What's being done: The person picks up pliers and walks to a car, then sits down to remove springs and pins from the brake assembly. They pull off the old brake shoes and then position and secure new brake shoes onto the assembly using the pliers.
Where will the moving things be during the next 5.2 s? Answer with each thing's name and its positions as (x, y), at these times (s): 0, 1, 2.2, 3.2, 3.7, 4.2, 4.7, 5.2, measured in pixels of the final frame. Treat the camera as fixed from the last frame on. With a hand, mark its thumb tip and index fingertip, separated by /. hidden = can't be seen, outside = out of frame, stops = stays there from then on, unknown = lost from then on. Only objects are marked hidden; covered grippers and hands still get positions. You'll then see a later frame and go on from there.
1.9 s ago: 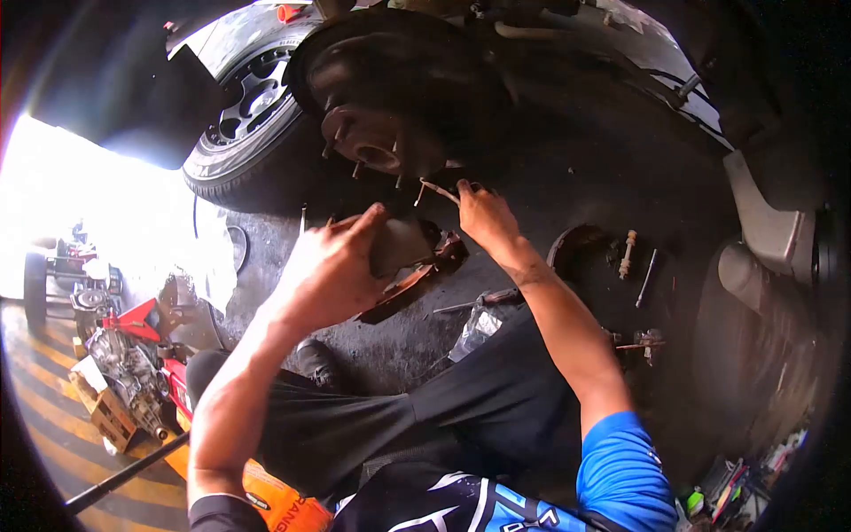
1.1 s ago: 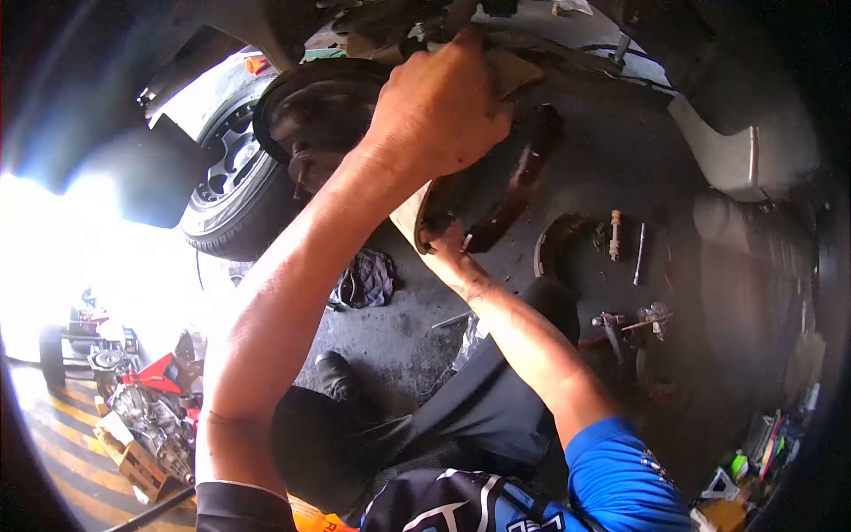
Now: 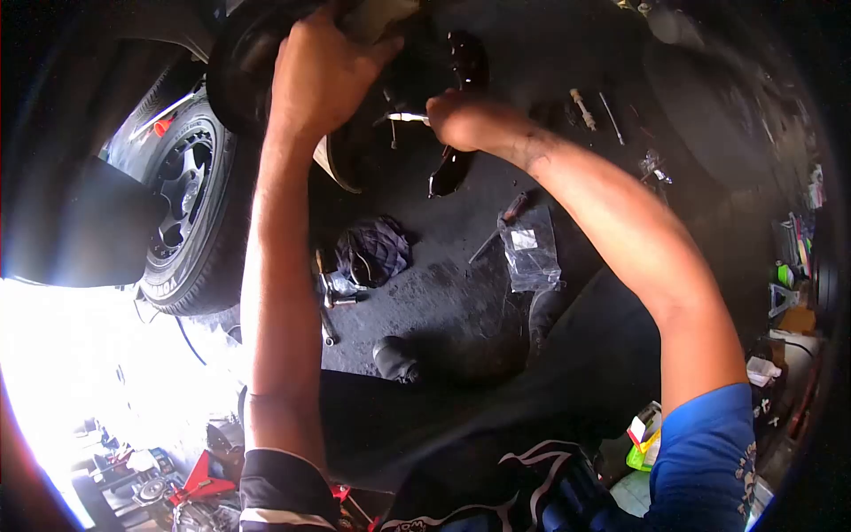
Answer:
metal pliers: (418, 118) (414, 126) (417, 140) (454, 274) stops
new brake shoe with tan lining: (348, 86) (348, 98) (343, 93) (328, 119) (340, 148) (283, 201) (251, 176) (238, 149)
new brake shoe with lever: (461, 100) (484, 69) hidden (431, 18) (455, 53) (408, 44) (277, 48) (299, 5)
left hand: (399, 40)/(365, 14) (378, 99)/(333, 78) (372, 89)/(321, 83) (355, 115)/(302, 101) (351, 152)/(307, 129) (294, 193)/(262, 184) (260, 172)/(239, 162) (245, 146)/(221, 143)
right hand: (442, 122)/(443, 121) (438, 140)/(438, 138) (436, 150)/(435, 143) (423, 198)/(440, 171) (468, 48)/(464, 52) (438, 47)/(455, 32) (313, 47)/(308, 7) (328, 13)/outside

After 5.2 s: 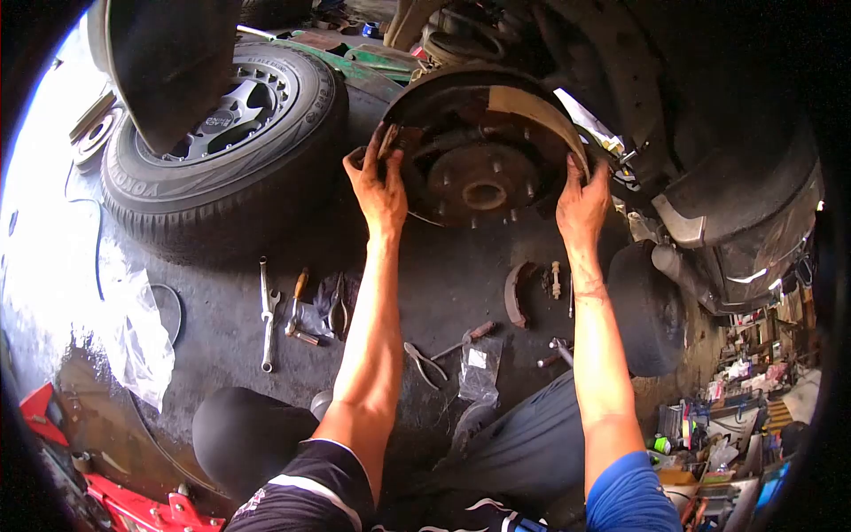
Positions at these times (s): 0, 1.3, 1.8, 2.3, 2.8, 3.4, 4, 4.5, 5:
new brake shoe with tan lining: (390, 149) (406, 147) (403, 152) (406, 173) (416, 180) (412, 180) (408, 179) (401, 143) (419, 122)
new brake shoe with lever: (552, 126) (563, 161) (549, 170) (552, 171) (560, 162) (573, 160) (558, 162) (549, 167) (548, 168)
left hand: (398, 154)/(382, 128) (404, 159)/(399, 184) (401, 167)/(395, 187) (449, 216)/(445, 215) (440, 218)/(434, 227) (416, 210)/(406, 216) (435, 211)/(424, 216) (425, 144)/(381, 109) (441, 121)/(414, 86)
right hand: (570, 158)/(587, 152) (567, 184)/(570, 181) (553, 197)/(551, 193) (549, 197)/(544, 190) (548, 193)/(542, 195) (553, 190)/(553, 189) (540, 195)/(532, 191) stops

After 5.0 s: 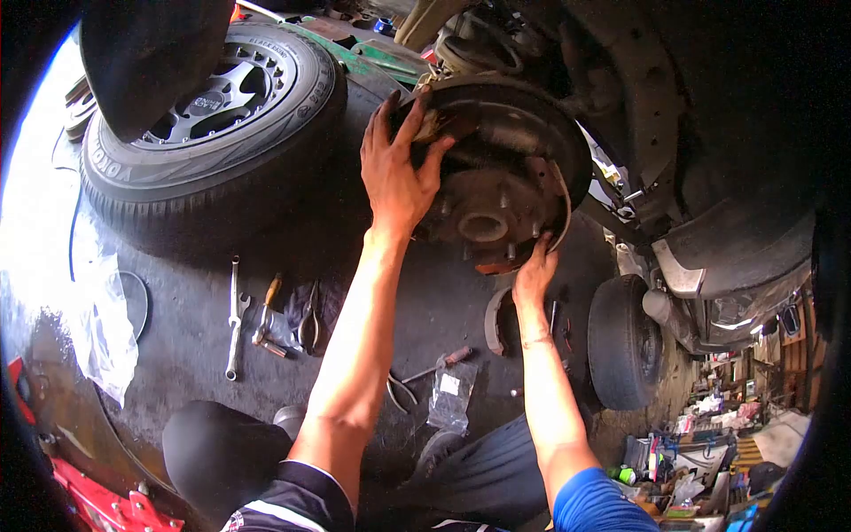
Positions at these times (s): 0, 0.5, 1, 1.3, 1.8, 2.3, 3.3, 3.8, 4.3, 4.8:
new brake shoe with tan lining: (423, 137) (432, 135) (434, 134) (420, 136) (432, 142) (428, 147) (433, 118) (422, 116) (441, 126) (437, 122)
new brake shoe with lever: (555, 202) (556, 209) (565, 210) (563, 201) (560, 197) (564, 197) hidden hidden (583, 215) (579, 220)
left hand: (448, 139)/(423, 94) (451, 136)/(435, 91) (457, 136)/(429, 92) (448, 136)/(405, 97) (460, 137)/(418, 96) (458, 136)/(421, 97) (452, 136)/(430, 98) (439, 132)/(426, 100) (452, 136)/(439, 112) (456, 137)/(426, 109)
right hand: (547, 233)/(537, 225) (543, 228)/(541, 221) (542, 229)/(537, 223) (533, 222)/(527, 216) (528, 224)/(526, 220) (532, 217)/(532, 212) (562, 223)/(559, 220) (572, 226)/(572, 218) (569, 223)/(575, 220) (567, 219)/(574, 218)

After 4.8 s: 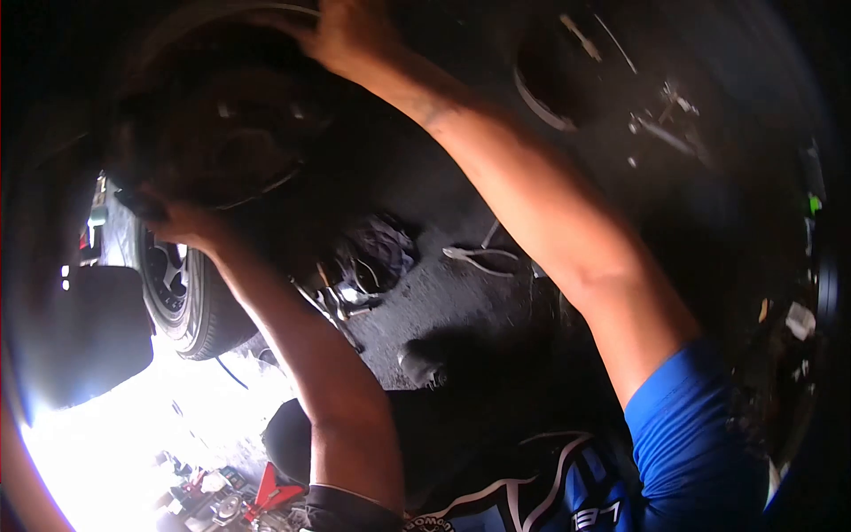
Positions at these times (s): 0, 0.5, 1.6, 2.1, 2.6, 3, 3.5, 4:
new brake shoe with tan lining: (140, 189) (153, 201) (175, 190) (178, 200) (180, 186) (187, 200) (201, 215) (164, 193)
new brake shoe with lever: (233, 20) (194, 25) (233, 2) outside (263, 4) outside stops
left hand: (146, 179)/(138, 184) (142, 183)/(125, 195) (144, 211)/(154, 182) (145, 217)/(157, 181) (150, 206)/(158, 186) (138, 211)/(152, 187) (134, 213)/(143, 183) (151, 201)/(147, 189)
right hand: (266, 13)/outside (266, 23)/outside outside outside/(388, 3) (368, 4)/(326, 10) (401, 40)/(390, 45) (377, 158)/(380, 170) (456, 128)/(467, 134)

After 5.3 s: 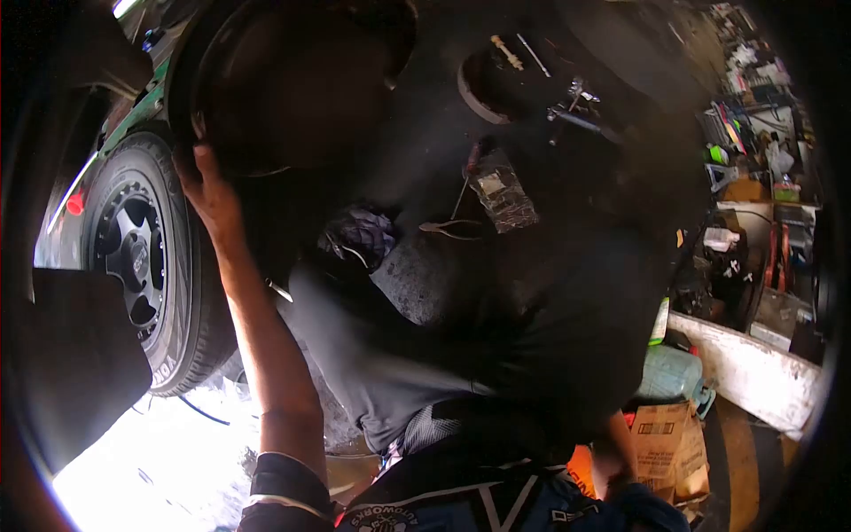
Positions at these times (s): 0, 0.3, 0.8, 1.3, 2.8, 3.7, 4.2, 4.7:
new brake shoe with tan lining: (206, 133) (208, 132) (207, 131) (193, 152) (240, 137) (233, 133) stops
left hand: (198, 145)/(190, 127) (196, 146)/(193, 128) (200, 145)/(190, 130) (156, 157)/(172, 129) (249, 176)/(223, 157) (258, 185)/(271, 154) (262, 179)/(274, 146) (177, 237)/(219, 231)
right hand: (575, 384)/(574, 374) (555, 358)/(555, 349) (562, 349)/(561, 345) (579, 227)/(579, 227) (353, 192)/(363, 177) (393, 206)/(394, 185) (393, 206)/(393, 186) (316, 210)/(316, 222)

